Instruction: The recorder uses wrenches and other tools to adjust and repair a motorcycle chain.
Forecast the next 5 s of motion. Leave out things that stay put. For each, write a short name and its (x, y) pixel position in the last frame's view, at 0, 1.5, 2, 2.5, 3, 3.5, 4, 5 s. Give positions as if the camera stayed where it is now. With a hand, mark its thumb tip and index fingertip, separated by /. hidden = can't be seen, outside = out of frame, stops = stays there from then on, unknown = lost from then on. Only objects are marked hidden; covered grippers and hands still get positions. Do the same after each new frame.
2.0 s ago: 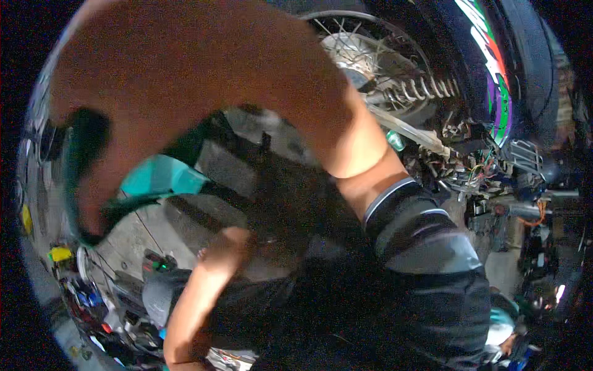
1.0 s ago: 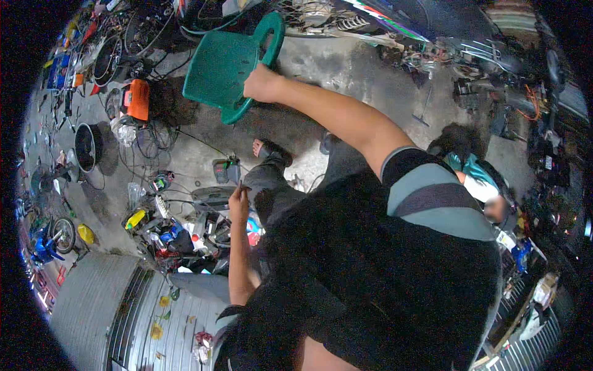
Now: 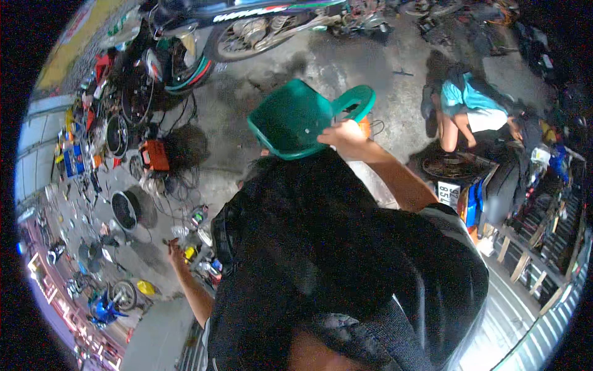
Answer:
green plastic chair: (309, 117) (319, 148) (336, 150) (250, 103) (260, 110) (260, 110) hidden hidden
silver combination wrench: (170, 243) hidden (161, 127) (149, 140) (134, 168) (240, 80) (252, 64) (243, 70)
left hand: (170, 238)/(177, 238) (151, 215)/(155, 218) (154, 138)/(159, 143) (146, 139)/(155, 137) (134, 167)/(141, 164) (242, 78)/(243, 82) (256, 66)/(254, 66) (245, 73)/(243, 76)
right hand: (332, 142)/(326, 141) (315, 209)/(316, 207) (325, 214)/(326, 207) (241, 60)/(231, 56) (206, 123)/(204, 130) (231, 164)/(221, 172) (251, 144)/(248, 151) (249, 155)/(243, 155)

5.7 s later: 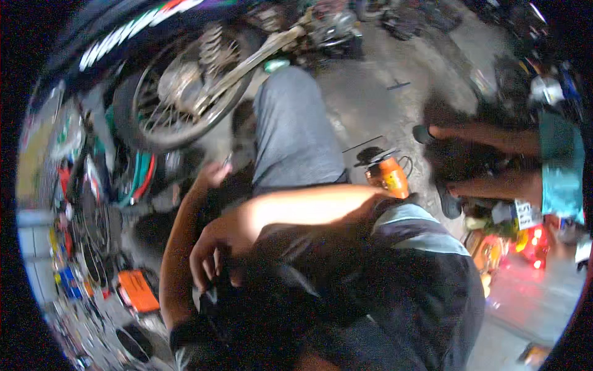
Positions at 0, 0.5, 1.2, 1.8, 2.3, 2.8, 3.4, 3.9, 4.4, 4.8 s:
silver combination wrench: (225, 164) (223, 159) (224, 163) (220, 161) (226, 158) (224, 160) (220, 159) (213, 155) (174, 135) (147, 117)
left hand: (234, 163)/(234, 167) (238, 175)/(242, 177) (221, 180)/(232, 179) (218, 162)/(219, 156) (217, 169)/(217, 158) (224, 159)/(224, 153) (225, 157)/(224, 157) (214, 154)/(217, 153) (181, 130)/(184, 127) (195, 172)/(186, 171)
right hand: (234, 279)/(214, 276) (191, 191)/(190, 187) (194, 194)/(192, 189) (193, 197)/(194, 193) (198, 194)/(199, 190) (198, 196)/(199, 193) (202, 192)/(199, 185) (201, 187)/(198, 175) (201, 137)/(191, 128) (162, 116)/(149, 112)

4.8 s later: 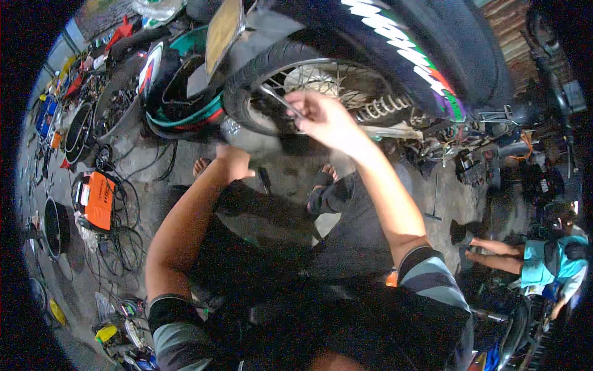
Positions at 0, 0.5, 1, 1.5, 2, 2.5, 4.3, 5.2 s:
silver combination wrench: (283, 102) (270, 102) (250, 72) (250, 71) (254, 70) (261, 66) (235, 72) (222, 78)
right hand: (300, 120)/(289, 100) (277, 118)/(260, 90) (248, 91)/(240, 66) (250, 82)/(236, 74) (256, 78)/(239, 66) (265, 68)/(248, 53) (223, 116)/(234, 59) (217, 100)/(215, 97)

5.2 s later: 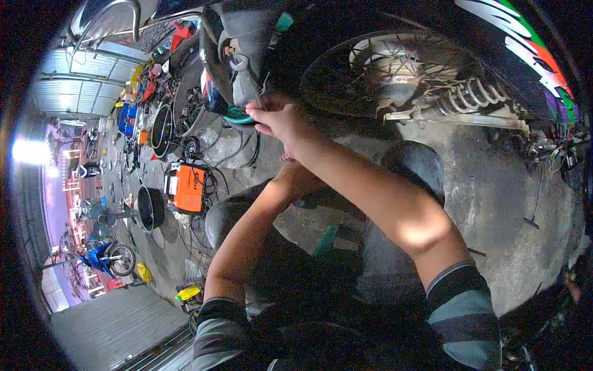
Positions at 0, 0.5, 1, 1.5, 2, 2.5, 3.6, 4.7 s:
silver combination wrench: (250, 85) (245, 84) (281, 86) (266, 51) (254, 43) (247, 55) (234, 86) (237, 84)
left hand: (331, 173)/(336, 156) (330, 174)/(332, 158) (326, 178)/(321, 164) (330, 169)/(320, 157) (324, 172)/(317, 157) (326, 180)/(322, 164) (332, 175)/(331, 157) (335, 182)/(340, 163)
right hand: (251, 112)/(249, 107) (253, 124)/(248, 105) (290, 103)/(273, 72) (275, 53)/(253, 30) (268, 43)/(251, 34) (241, 68)/(255, 75) (240, 129)/(243, 123) (237, 124)/(243, 123)

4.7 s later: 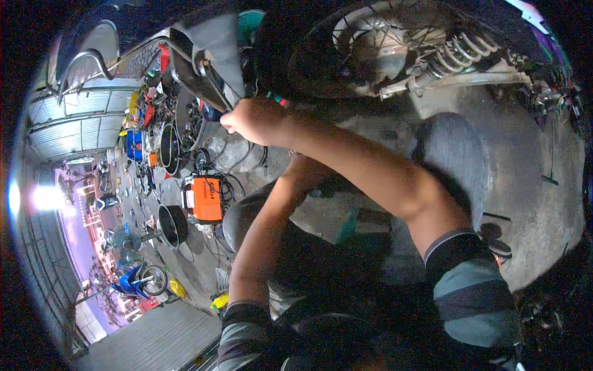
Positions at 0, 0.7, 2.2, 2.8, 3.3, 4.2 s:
silver combination wrench: (221, 93) (222, 86) (170, 110) (201, 106) (216, 98) (229, 81)
left hand: (341, 168)/(343, 147) (331, 166)/(333, 152) (324, 162)/(324, 155) (328, 162)/(329, 154) (327, 157)/(331, 139) (326, 162)/(323, 155)
right hand: (229, 132)/(236, 129) (227, 112)/(233, 115) (165, 182)/(182, 167) (193, 176)/(203, 159) (230, 142)/(234, 132) (237, 108)/(246, 105)

